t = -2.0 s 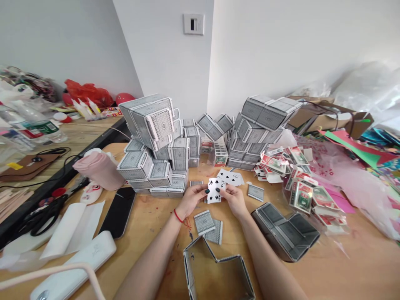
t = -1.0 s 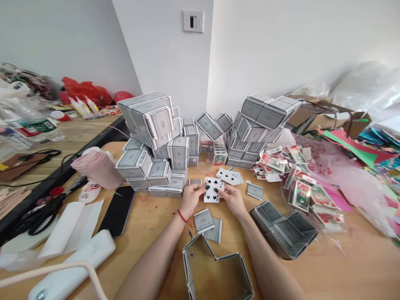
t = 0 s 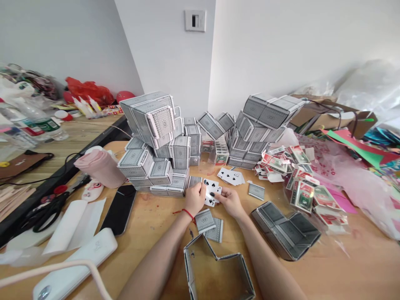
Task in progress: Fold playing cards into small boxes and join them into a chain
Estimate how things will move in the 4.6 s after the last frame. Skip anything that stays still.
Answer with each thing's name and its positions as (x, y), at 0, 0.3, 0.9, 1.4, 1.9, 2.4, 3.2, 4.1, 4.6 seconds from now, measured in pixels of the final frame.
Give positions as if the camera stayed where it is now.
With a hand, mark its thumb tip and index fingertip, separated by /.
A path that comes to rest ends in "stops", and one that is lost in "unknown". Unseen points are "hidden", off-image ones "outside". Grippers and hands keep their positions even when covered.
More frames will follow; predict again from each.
black-suit playing cards with gray patterned backs: (211, 192) (211, 190) (213, 187) (213, 186) (220, 188) (220, 188) (215, 185) stops
left hand: (204, 185)/(203, 195) (204, 184)/(204, 194) (207, 186)/(208, 188) (206, 186)/(208, 185) (217, 194)/(218, 201) (216, 194)/(216, 200) (210, 191)/(211, 197) (211, 190)/(207, 197) (211, 191)/(213, 191)
right hand: (214, 195)/(213, 195) (214, 192)/(212, 192) (217, 189)/(215, 189) (220, 187)/(214, 184) (223, 188)/(221, 186) (227, 186)/(224, 183) (222, 188)/(218, 183) (221, 184)/(213, 184) (221, 185)/(219, 194)

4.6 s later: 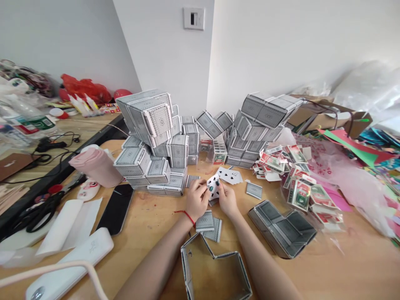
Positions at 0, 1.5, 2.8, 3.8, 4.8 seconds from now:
left hand: (209, 190)/(211, 190) (205, 185)/(204, 179) (205, 185)/(205, 176) (204, 185)/(204, 177) (204, 187)/(205, 182)
right hand: (218, 184)/(217, 194) (217, 186)/(216, 182) (216, 187)/(214, 176) (215, 188)/(213, 180) (215, 188)/(216, 186)

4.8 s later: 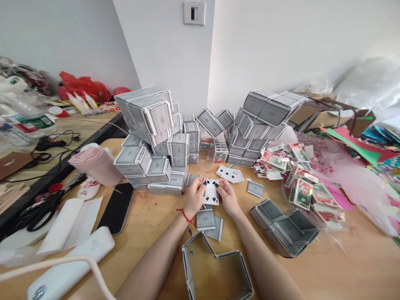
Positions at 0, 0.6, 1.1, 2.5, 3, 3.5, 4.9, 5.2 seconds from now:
left hand: (205, 186)/(206, 180) (205, 186)/(209, 186) (205, 190)/(209, 192) (207, 185)/(207, 191) (207, 185)/(207, 190) (207, 184)/(208, 187) (205, 184)/(209, 182) (203, 181)/(206, 180)
right hand: (217, 187)/(217, 185) (218, 188)/(218, 187) (215, 186)/(212, 193) (212, 191)/(210, 191) (211, 188)/(210, 190) (211, 188)/(211, 191) (212, 188)/(214, 191) (215, 186)/(215, 185)

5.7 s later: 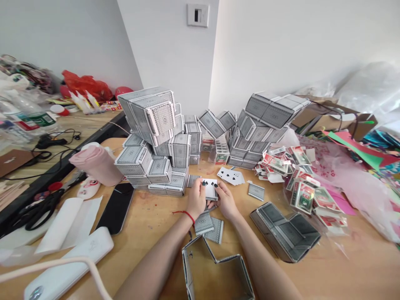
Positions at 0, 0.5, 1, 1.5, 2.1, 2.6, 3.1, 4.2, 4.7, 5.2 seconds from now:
black-suit playing cards with gray patterned backs: (210, 190) (210, 191) (209, 195) (208, 199) (209, 195) (209, 196) (209, 196) (209, 193) (210, 184) (209, 186)
left hand: (203, 186)/(206, 184) (205, 187)/(207, 186) (203, 188)/(206, 188) (203, 190)/(209, 192) (212, 189)/(213, 185) (207, 185)/(210, 189) (207, 186)/(207, 194) (205, 185)/(207, 190) (207, 185)/(206, 175) (202, 186)/(206, 174)
right hand: (214, 187)/(213, 186) (214, 189)/(213, 187) (215, 191)/(211, 186) (212, 192)/(206, 195) (212, 190)/(206, 187) (211, 191)/(205, 187) (211, 191)/(205, 190) (210, 191)/(205, 189) (213, 187)/(213, 183) (215, 188)/(213, 181)

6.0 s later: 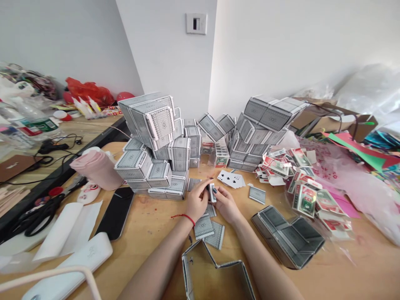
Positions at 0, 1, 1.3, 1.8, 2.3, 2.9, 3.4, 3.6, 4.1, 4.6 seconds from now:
black-suit playing cards with gray patterned backs: (212, 193) (220, 183) (219, 187) (216, 189) stops
left hand: (206, 190)/(213, 182) (205, 188)/(204, 183) (214, 195)/(211, 193) (211, 198)/(212, 197) (211, 199)/(212, 199) (209, 201)/(211, 200) (209, 202)/(210, 201) (209, 202)/(211, 201) (210, 202)/(212, 202) (213, 201)/(213, 202)
right hand: (216, 192)/(213, 191) (230, 184)/(230, 182) (224, 186)/(222, 180) (221, 188)/(219, 180) (219, 189)/(218, 180) (218, 189)/(217, 180) (218, 190)/(217, 182) (218, 190)/(217, 184) (218, 192)/(218, 185) (218, 191)/(221, 184)

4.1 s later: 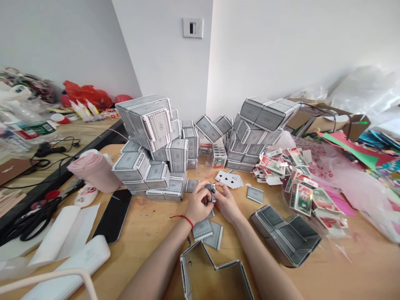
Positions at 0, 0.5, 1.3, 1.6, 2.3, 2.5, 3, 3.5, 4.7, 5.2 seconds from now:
left hand: (208, 203)/(210, 202) (211, 201)/(211, 203) (211, 192)/(207, 195) (211, 193)/(205, 188) (214, 201)/(212, 185) (212, 199)/(210, 182) (210, 198)/(210, 182) (209, 199)/(210, 183) stops
right hand: (216, 192)/(216, 185) (216, 192)/(219, 184) (211, 197)/(223, 179) (213, 193)/(220, 180) (219, 192)/(219, 179) (222, 188)/(218, 179) (220, 190)/(217, 192) (218, 190)/(214, 195) (214, 196)/(212, 186) (214, 197)/(212, 187)

